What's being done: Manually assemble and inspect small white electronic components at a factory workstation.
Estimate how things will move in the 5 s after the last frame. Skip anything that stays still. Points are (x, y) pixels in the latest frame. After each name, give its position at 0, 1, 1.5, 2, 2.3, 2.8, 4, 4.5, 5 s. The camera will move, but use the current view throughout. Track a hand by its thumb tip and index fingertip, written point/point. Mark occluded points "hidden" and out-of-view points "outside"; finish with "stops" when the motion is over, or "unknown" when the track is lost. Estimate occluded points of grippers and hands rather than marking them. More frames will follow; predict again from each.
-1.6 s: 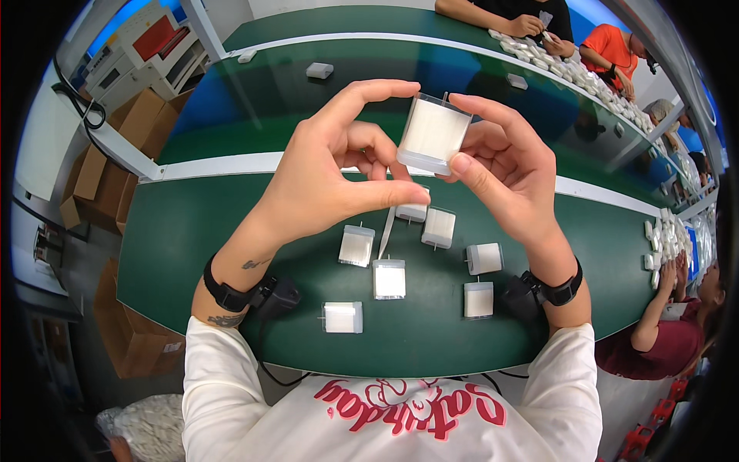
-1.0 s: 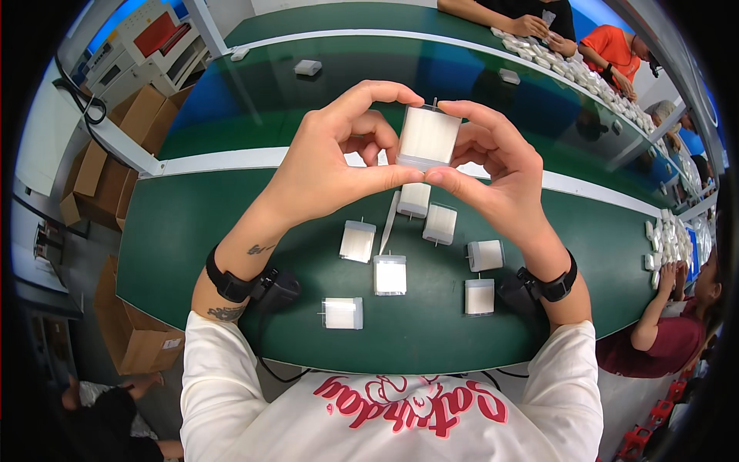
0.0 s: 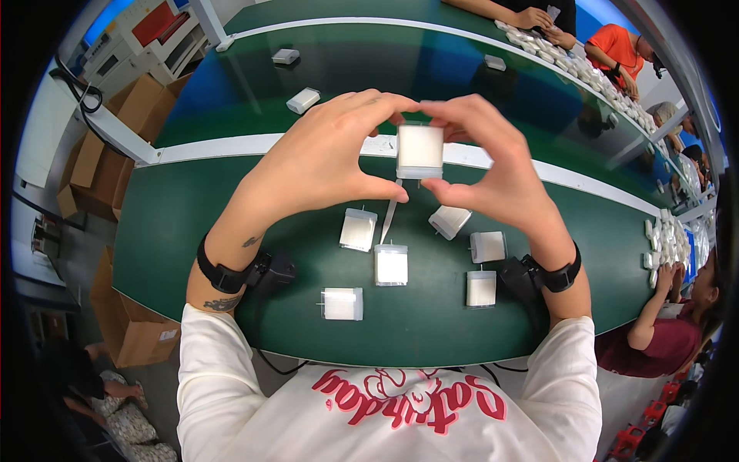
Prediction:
white cartridge in clear case: (419, 151) (452, 127) (440, 123) (361, 81) (281, 66) stops
white cartridge in clear case: (449, 219) (449, 219) (449, 219) (451, 218) (426, 221) (420, 201) (425, 150) (284, 80) (284, 80)
white cartridge in clear case: (494, 62) (494, 62) (494, 62) (494, 62) (494, 62) (494, 62) (494, 62) (494, 62) (359, 25)
left hand: (396, 192)/(413, 108) (422, 171)/(426, 102) (407, 158)/(424, 88) (358, 95)/(350, 51) (393, 143)/(401, 88) (398, 173)/(415, 117) (419, 182)/(441, 116) (347, 93)/(326, 55) (344, 78)/(338, 43)
right hand: (434, 179)/(424, 113) (492, 120)/(418, 126) (480, 121)/(442, 108) (473, 232)/(457, 198) (460, 230)/(448, 192) (438, 217)/(432, 175) (442, 153)/(454, 87) (410, 59)/(414, 41) (379, 36)/(384, 42)

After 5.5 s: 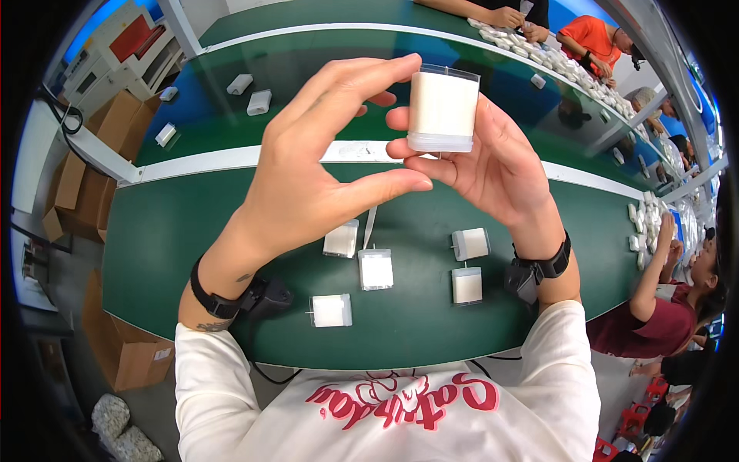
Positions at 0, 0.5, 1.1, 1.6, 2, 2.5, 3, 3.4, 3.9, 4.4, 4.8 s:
white cartridge in clear case: (443, 110) (426, 153) (436, 163) (467, 161) (448, 169) (367, 138) (202, 137) stops
white cartridge in clear case: (341, 239) (341, 239) (341, 239) (341, 239) (341, 239) (341, 239) (369, 217) (413, 162) (437, 162) (434, 166) (341, 103)
metal tweezers: (369, 225) (369, 225) (369, 225) (369, 225) (369, 225) (369, 225) (369, 249) (385, 241) stops
left hand: (410, 183)/(415, 64) (412, 199)/(417, 96) (416, 216)/(417, 101) (415, 209)/(430, 97) (398, 193)/(421, 109) (357, 153)/(348, 104) (349, 230)/(364, 198) (393, 194)/(400, 110) (411, 215)/(428, 112) (403, 197)/(414, 111) (354, 117)/(337, 45)
right hand: (501, 97)/(412, 79) (475, 117)/(398, 112) (429, 216)/(446, 102) (473, 159)/(411, 93) (434, 212)/(453, 101) (414, 166)/(417, 105) (414, 190)/(405, 148) (432, 198)/(436, 119) (465, 120)/(431, 123) (421, 213)/(445, 107) (400, 268)/(376, 237)

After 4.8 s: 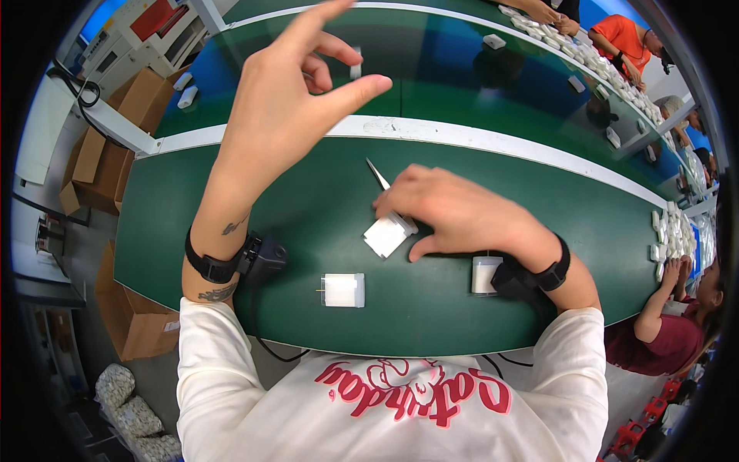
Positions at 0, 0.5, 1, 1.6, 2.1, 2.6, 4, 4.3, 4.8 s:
white cartridge in clear case: (356, 64) (265, 38) stops
white cartridge in clear case: (388, 234) (436, 133) (446, 127) (409, 142) (254, 89) stops
white cartridge in clear case: (343, 290) (343, 290) (343, 290) (343, 290) (352, 298) (458, 155) (468, 134) (457, 125) (329, 50)
left hand: (371, 82)/(355, 11) (404, 175)/(438, 83) (409, 168)/(429, 75) (377, 163)/(412, 99) (376, 72)/(364, 13) (422, 188)/(439, 62) (431, 168)/(461, 83) (430, 155)/(454, 80) (386, 33)/(360, 18)
right hand: (415, 247)/(391, 213) (483, 106)/(407, 97) (432, 183)/(471, 72) (416, 169)/(455, 125) (384, 317)/(359, 295) (503, 113)/(441, 79) (497, 144)/(463, 64) (442, 186)/(471, 80) unknown

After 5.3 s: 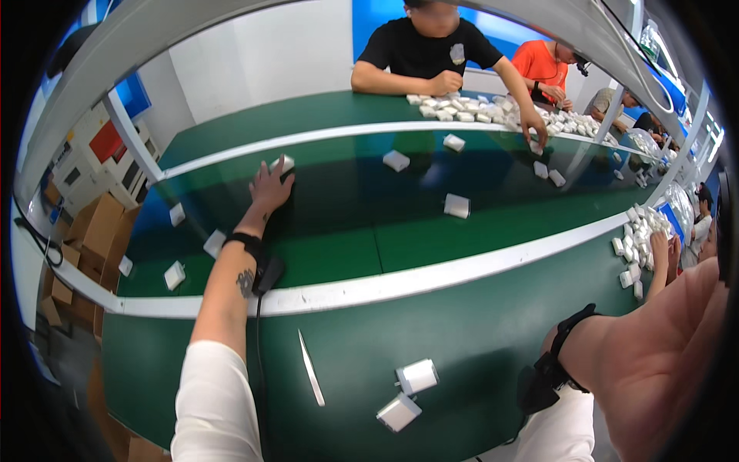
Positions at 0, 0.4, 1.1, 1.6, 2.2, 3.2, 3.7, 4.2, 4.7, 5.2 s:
white cartridge in clear case: (283, 165) (291, 170) outside (280, 397) (310, 314) (224, 238) (208, 221) stops
white cartridge in clear case: (417, 377) (417, 377) (417, 377) (417, 377) (417, 377) (415, 361) (321, 349) (339, 347) (341, 337) (324, 223)
white cartridge in clear case: (396, 161) (396, 161) (396, 161) (396, 161) (396, 161) (396, 161) (396, 161) (396, 161) (396, 161) (286, 176)
left hand: (294, 176)/(281, 156) (296, 177)/(284, 162) (324, 369)/(265, 270) (337, 379)/(311, 303) (297, 325)/(306, 260) (277, 304)/(260, 240) (341, 379)/(303, 299) (321, 344)/(307, 280) (341, 360)/(318, 287) (295, 181)/(285, 161)
right hand: (634, 396)/(666, 338) (615, 376)/(656, 302) (356, 387)/(335, 318) (347, 388)/(333, 283) (331, 335)/(315, 241) (444, 375)/(408, 348) (367, 339)/(331, 262) (348, 361)/(331, 292) (348, 375)/(345, 286) (384, 252)/(396, 211)

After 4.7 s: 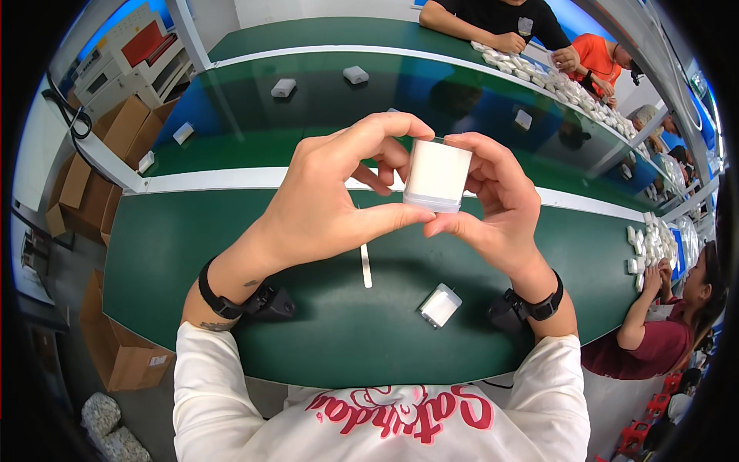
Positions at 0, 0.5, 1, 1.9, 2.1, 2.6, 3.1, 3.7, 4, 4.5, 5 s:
white cartridge in clear case: (438, 176) (314, 73) stops
white cartridge in clear case: (356, 75) (349, 74) (371, 76) (434, 199) (431, 199) (425, 191) (270, 85) stops
white cartridge in clear case: (383, 116) (383, 116) (383, 116) (383, 116) (383, 116) (383, 116) (394, 133) (425, 182) (433, 185) (432, 193) (437, 191)
left hand: (418, 212)/(426, 126) (360, 78)/(353, 60) (377, 83)/(368, 59) (399, 233)/(417, 152) (401, 218)/(402, 166) (403, 238)/(410, 146) (355, 123)/(316, 83) (403, 215)/(425, 134) (411, 222)/(423, 127) (409, 231)/(415, 156) (411, 232)/(425, 144)
right hand: (422, 229)/(447, 133) (439, 155)/(455, 124) (442, 154)/(445, 127) (429, 261)/(455, 155) (417, 267)/(445, 137) (423, 250)/(438, 147) (427, 183)/(443, 126) (428, 225)/(449, 139) (434, 237)/(458, 149) (428, 250)/(453, 146) (423, 246)/(452, 148)

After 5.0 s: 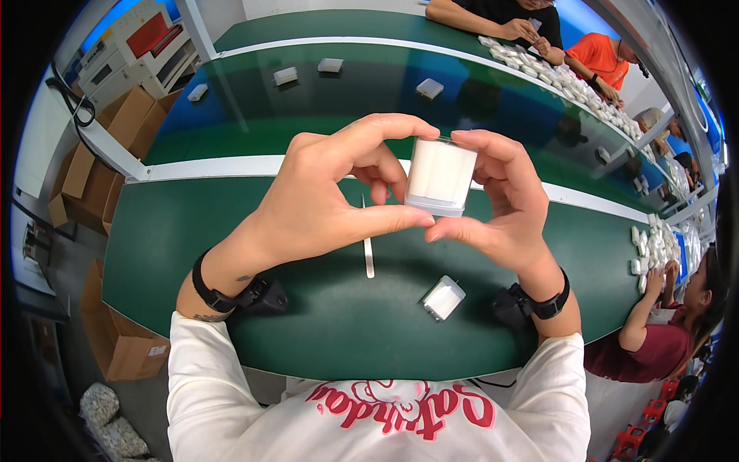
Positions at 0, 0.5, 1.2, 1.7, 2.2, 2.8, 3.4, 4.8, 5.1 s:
white cartridge in clear case: (440, 177) (426, 163) (258, 112) stops
white cartridge in clear case: (430, 88) (430, 88) (411, 90) (410, 187) (440, 175) (432, 183) (444, 174) hidden (380, 111)
white cartridge in clear case: (443, 298) (443, 298) (443, 298) (443, 298) (443, 298) (443, 298) (443, 298) (426, 220) (432, 199)
left hand: (412, 221)/(427, 131) (407, 199)/(412, 130) (409, 97)/(395, 88) (415, 149)/(405, 130) (414, 219)/(421, 136) (422, 215)/(450, 139) (419, 218)/(430, 131) (399, 209)/(422, 137) (411, 231)/(430, 165)
right hand: (424, 235)/(456, 135) (424, 216)/(445, 122) (485, 138)/(489, 105) (424, 210)/(415, 131) (437, 222)/(464, 127) (422, 227)/(433, 129) (432, 237)/(466, 120) (414, 223)/(418, 201) (445, 182)/(440, 146)

